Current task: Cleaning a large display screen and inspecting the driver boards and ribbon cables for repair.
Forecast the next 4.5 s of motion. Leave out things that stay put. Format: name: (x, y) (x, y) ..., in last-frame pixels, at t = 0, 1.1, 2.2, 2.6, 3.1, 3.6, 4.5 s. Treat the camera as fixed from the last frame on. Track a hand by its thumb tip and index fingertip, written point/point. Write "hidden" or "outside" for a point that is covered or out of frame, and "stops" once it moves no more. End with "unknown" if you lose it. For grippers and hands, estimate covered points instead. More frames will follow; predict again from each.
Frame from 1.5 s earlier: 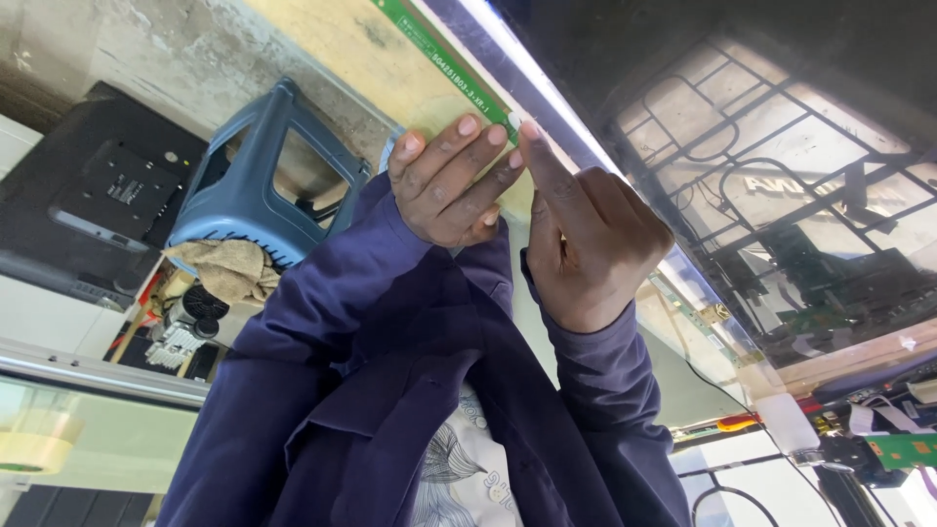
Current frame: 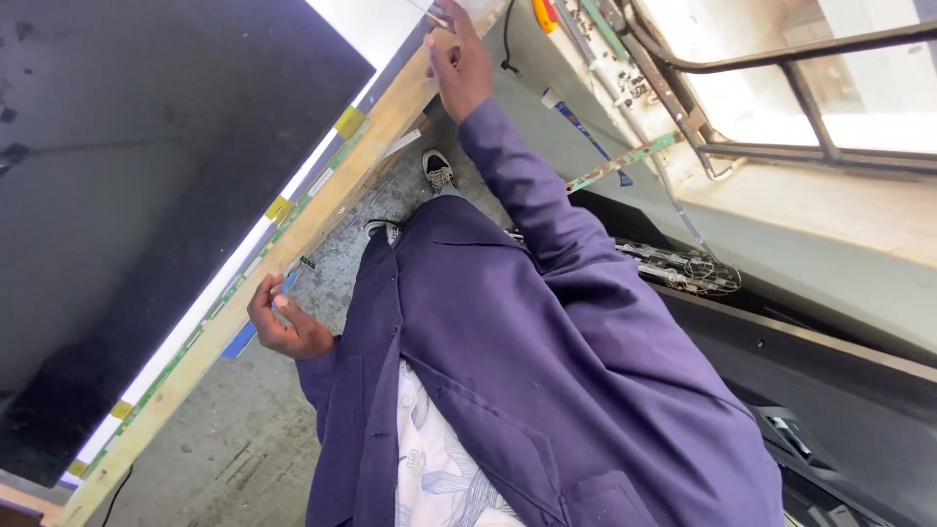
narrow green circuit board strip: (603, 29) hidden (394, 211) (319, 289) (307, 258) (304, 184) (322, 159)
left hand: (275, 299)/(268, 278) (295, 279)/(300, 261) (308, 262)/(289, 233) (222, 351)/(251, 334) (246, 338)/(262, 335) (261, 272)/(264, 320) (298, 222)/(275, 262)
right hand: (440, 45)/(442, 11) (610, 48)/(600, 78) (464, 235)/(462, 232) (316, 316)/(296, 277) (258, 305)/(248, 325) (254, 242)/(237, 272) (258, 239)/(248, 269)

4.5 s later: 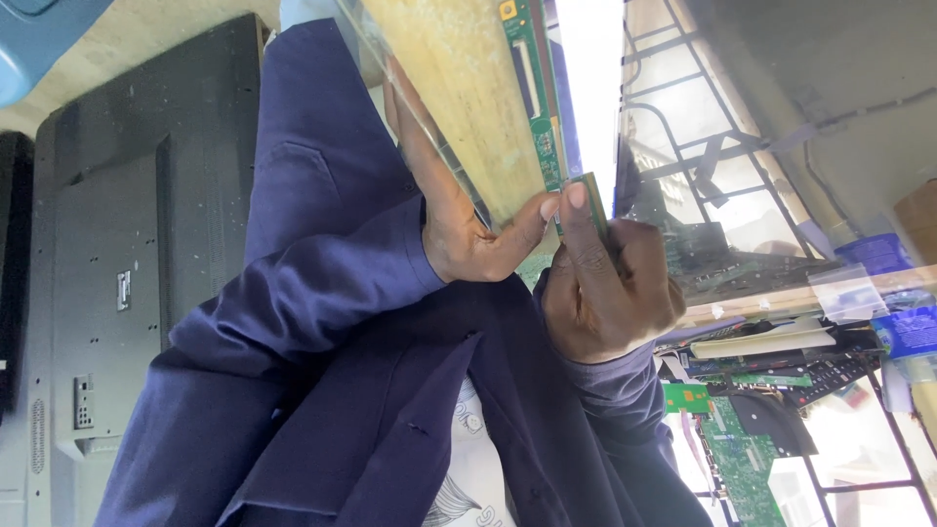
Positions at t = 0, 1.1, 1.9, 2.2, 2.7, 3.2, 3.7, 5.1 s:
narrow green circuit board strip: (597, 222) (801, 393) (643, 339) (577, 316) (615, 250) (611, 212) (610, 225) (614, 220)
left hand: (560, 195)/(536, 186) (550, 203)/(397, 76) (551, 340)/(578, 330) (556, 342)/(575, 316) (533, 268)/(532, 250) (532, 155)/(584, 154) (561, 182)/(491, 137) (576, 191)/(408, 74)
right hand: (601, 203)/(579, 201) (816, 389)/(830, 377) (586, 311)/(707, 295) (591, 291)/(559, 318) (627, 247)/(611, 244) (610, 205)/(598, 194) (624, 228)/(589, 198) (628, 226)/(596, 191)

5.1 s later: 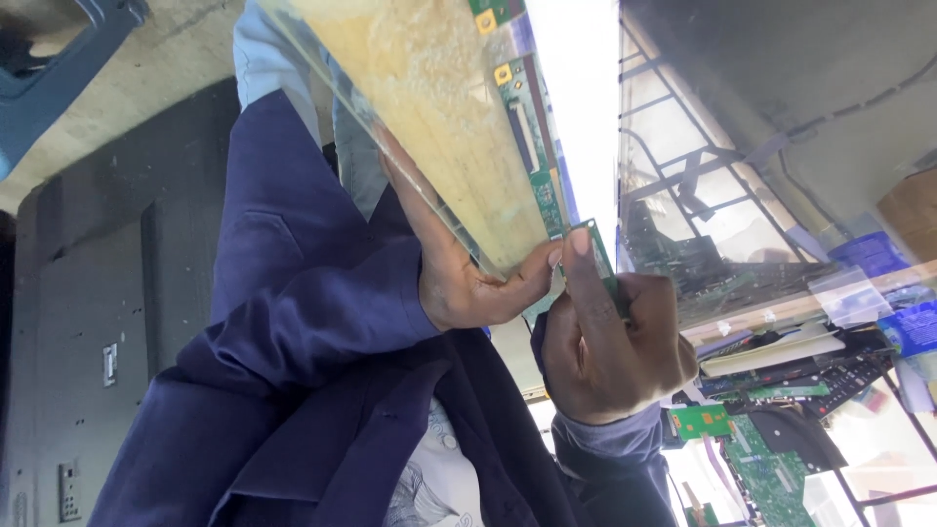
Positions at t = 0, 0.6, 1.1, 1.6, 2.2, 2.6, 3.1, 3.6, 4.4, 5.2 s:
narrow green circuit board strip: (606, 269) (610, 259) (611, 250) (610, 252) (615, 238) (614, 241) (614, 241) (660, 341) (619, 261) (614, 262)
left hand: (564, 241)/(387, 146) (550, 245)/(386, 152) (572, 257)/(586, 254) (566, 251)/(483, 184) (568, 262)/(411, 161) (562, 250)/(409, 158) (563, 252)/(406, 163) (566, 252)/(406, 147) (567, 251)/(408, 157) (552, 240)/(475, 198)
right hand: (620, 272)/(586, 245) (616, 275)/(583, 254) (609, 263)/(582, 242) (609, 254)/(583, 228) (613, 246)/(592, 220) (596, 222)/(589, 212) (602, 229)/(588, 211) (657, 320)/(638, 281) (631, 272)/(606, 250) (615, 254)/(594, 249)

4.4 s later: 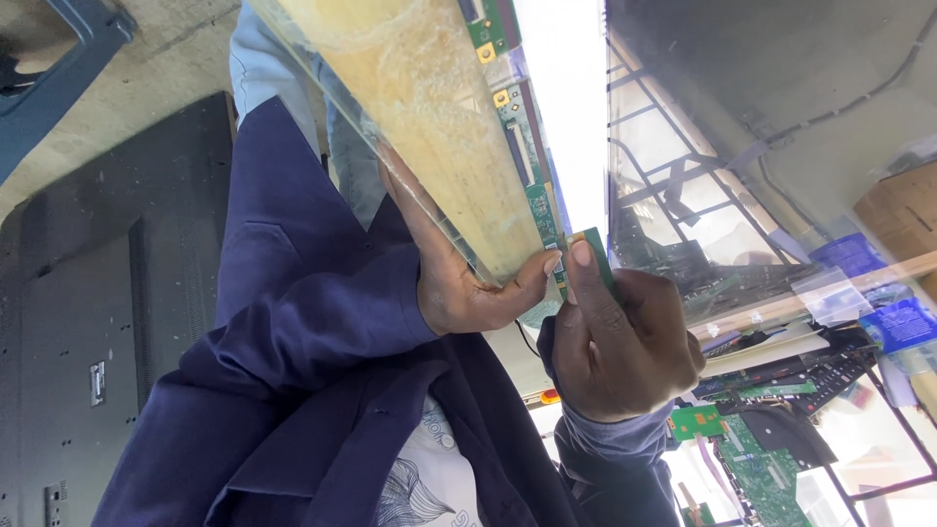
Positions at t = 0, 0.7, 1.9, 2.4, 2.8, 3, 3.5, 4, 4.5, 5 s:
narrow green circuit board strip: (602, 266) (597, 268) (603, 259) (603, 253) (598, 256) (601, 248) (594, 247) stops
left hand: (553, 258)/(396, 171) (538, 247)/(462, 209) (422, 181)/(579, 212) (569, 257)/(573, 248) (497, 200)/(558, 181) (555, 247)/(405, 179) (542, 246)/(418, 191) (561, 254)/(394, 179) (548, 249)/(397, 188) (560, 257)/(395, 178)
right hand: (614, 277)/(588, 257) (599, 260)/(577, 256) (601, 266)/(577, 251) (606, 261)/(581, 243) (605, 252)/(578, 245) (606, 264)/(583, 240) (601, 258)/(577, 239) (601, 251)/(574, 239) (587, 247)/(573, 239) (593, 246)/(573, 234)

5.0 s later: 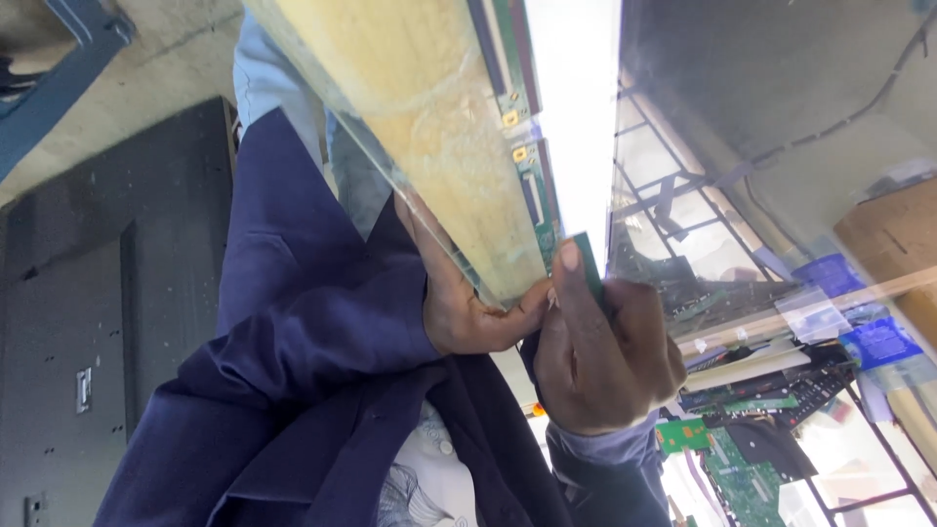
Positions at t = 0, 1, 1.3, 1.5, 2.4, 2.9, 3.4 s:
narrow green circuit board strip: (591, 269) (588, 262) (594, 260) (593, 264) (585, 269) (592, 290) (593, 295)
left hand: (555, 279)/(401, 202) (553, 282)/(405, 206) (557, 292)/(407, 204) (553, 284)/(397, 201) (534, 254)/(406, 202) (516, 254)/(544, 250) (531, 264)/(554, 263)
right hand: (588, 272)/(571, 264) (584, 258)/(569, 246) (601, 271)/(569, 250) (598, 270)/(571, 247) (583, 271)/(569, 259) (579, 289)/(568, 279) (581, 293)/(569, 285)

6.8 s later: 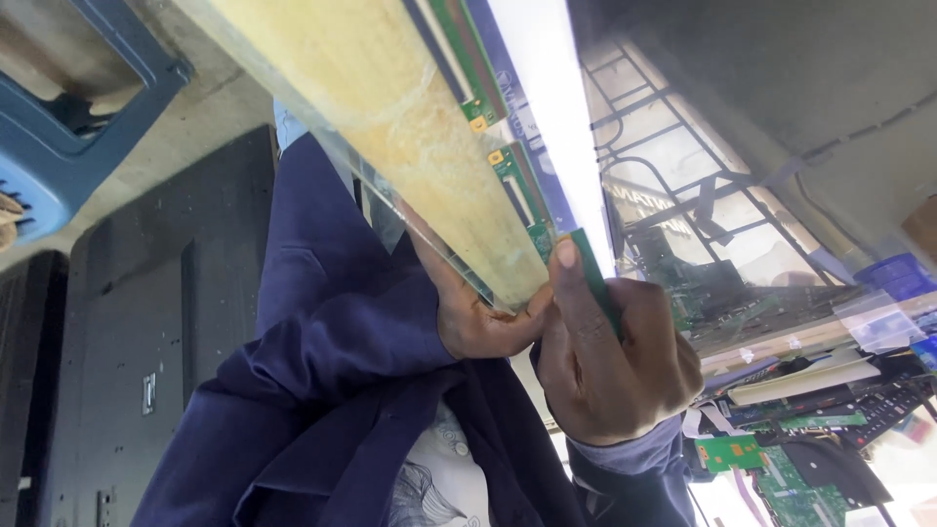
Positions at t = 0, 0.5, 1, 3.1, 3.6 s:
narrow green circuit board strip: (597, 280) (601, 284) (598, 289) (607, 299) (606, 297)
left hand: (547, 249)/(408, 208) (568, 270)/(410, 205) (557, 263)/(420, 216) (498, 226)/(562, 224) (540, 266)/(389, 205)
right hand: (578, 266)/(566, 258) (593, 268)/(573, 261) (586, 279)/(568, 269) (593, 285)/(584, 279) (589, 292)/(582, 281)

